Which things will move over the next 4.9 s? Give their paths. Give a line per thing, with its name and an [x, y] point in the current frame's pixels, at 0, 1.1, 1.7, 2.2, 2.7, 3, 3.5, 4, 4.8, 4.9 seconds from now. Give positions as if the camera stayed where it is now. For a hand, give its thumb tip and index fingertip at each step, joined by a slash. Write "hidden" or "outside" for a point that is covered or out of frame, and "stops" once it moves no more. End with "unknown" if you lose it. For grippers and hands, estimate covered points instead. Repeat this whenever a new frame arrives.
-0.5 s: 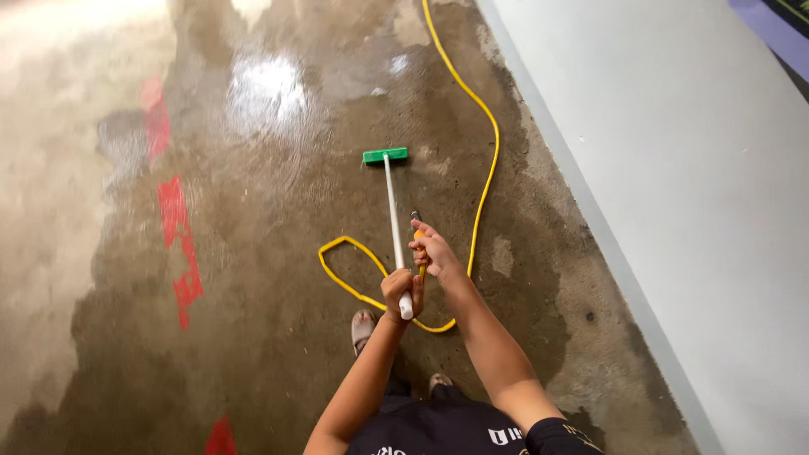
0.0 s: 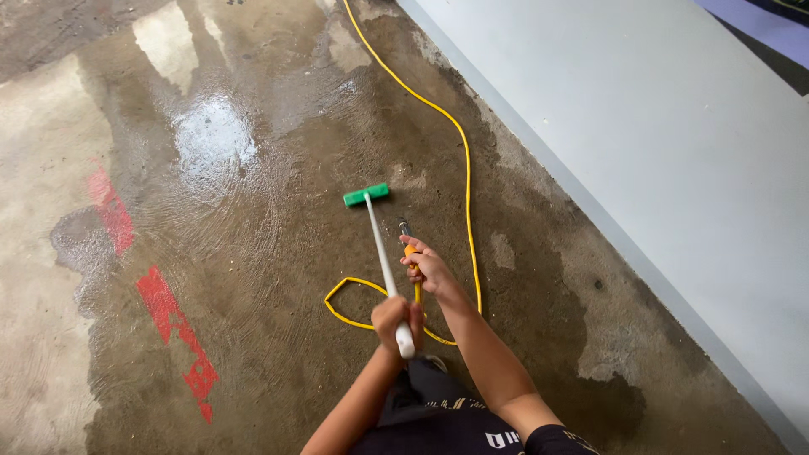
green scrub brush with long white handle: [382, 255] [300, 107] [259, 82] [208, 75] [191, 17] outside outside [193, 41] [209, 83] [207, 84]
yellow hose with orange and black spray nozzle: [410, 250] [359, 159] [314, 137] [283, 114] [275, 89] [272, 62] [274, 74] [261, 95] [234, 100] [229, 97]
left hand: [415, 303]/[405, 324] [336, 139]/[327, 152] [288, 115]/[280, 126] [230, 108]/[219, 122] [202, 45]/[198, 61] [196, 5]/[187, 19] [186, 30]/[174, 32] [189, 96]/[177, 88] [208, 125]/[195, 124] [215, 130]/[198, 128]
right hand: [407, 261]/[402, 239] [356, 165]/[355, 151] [308, 140]/[308, 130] [281, 122]/[280, 108] [271, 94]/[270, 82] [269, 68]/[270, 58] [265, 73]/[285, 72] [258, 94]/[262, 93] [217, 116]/[222, 107] [216, 112]/[219, 102]

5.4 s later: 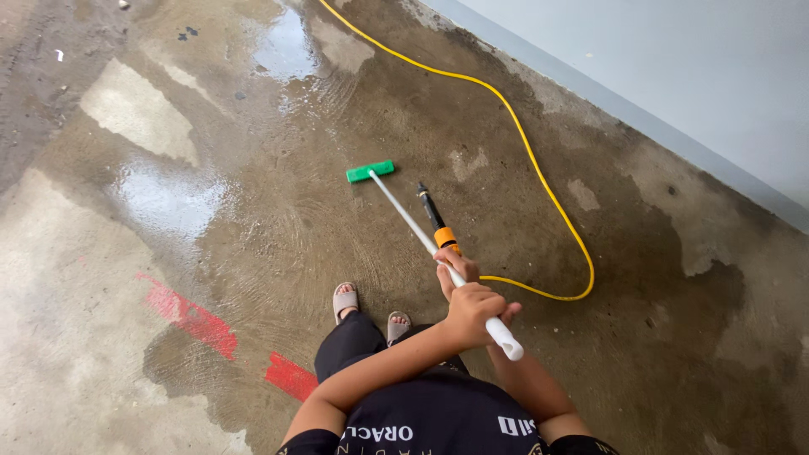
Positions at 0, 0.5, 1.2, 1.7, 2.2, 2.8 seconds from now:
green scrub brush with long white handle: [423, 238] [345, 178] [396, 184] [447, 213] [514, 210] [500, 207]
yellow hose with orange and black spray nozzle: [444, 236] [363, 180] [419, 185] [477, 198] [528, 204] [505, 207]
left hand: [518, 312]/[489, 317] [401, 220]/[387, 232] [498, 265]/[473, 251] [575, 270]/[545, 273] [652, 266]/[621, 272] [664, 266]/[620, 271]
right hand: [439, 264]/[438, 258] [354, 203]/[358, 194] [415, 212]/[415, 207] [478, 233]/[468, 209] [568, 247]/[531, 225] [513, 245]/[501, 234]

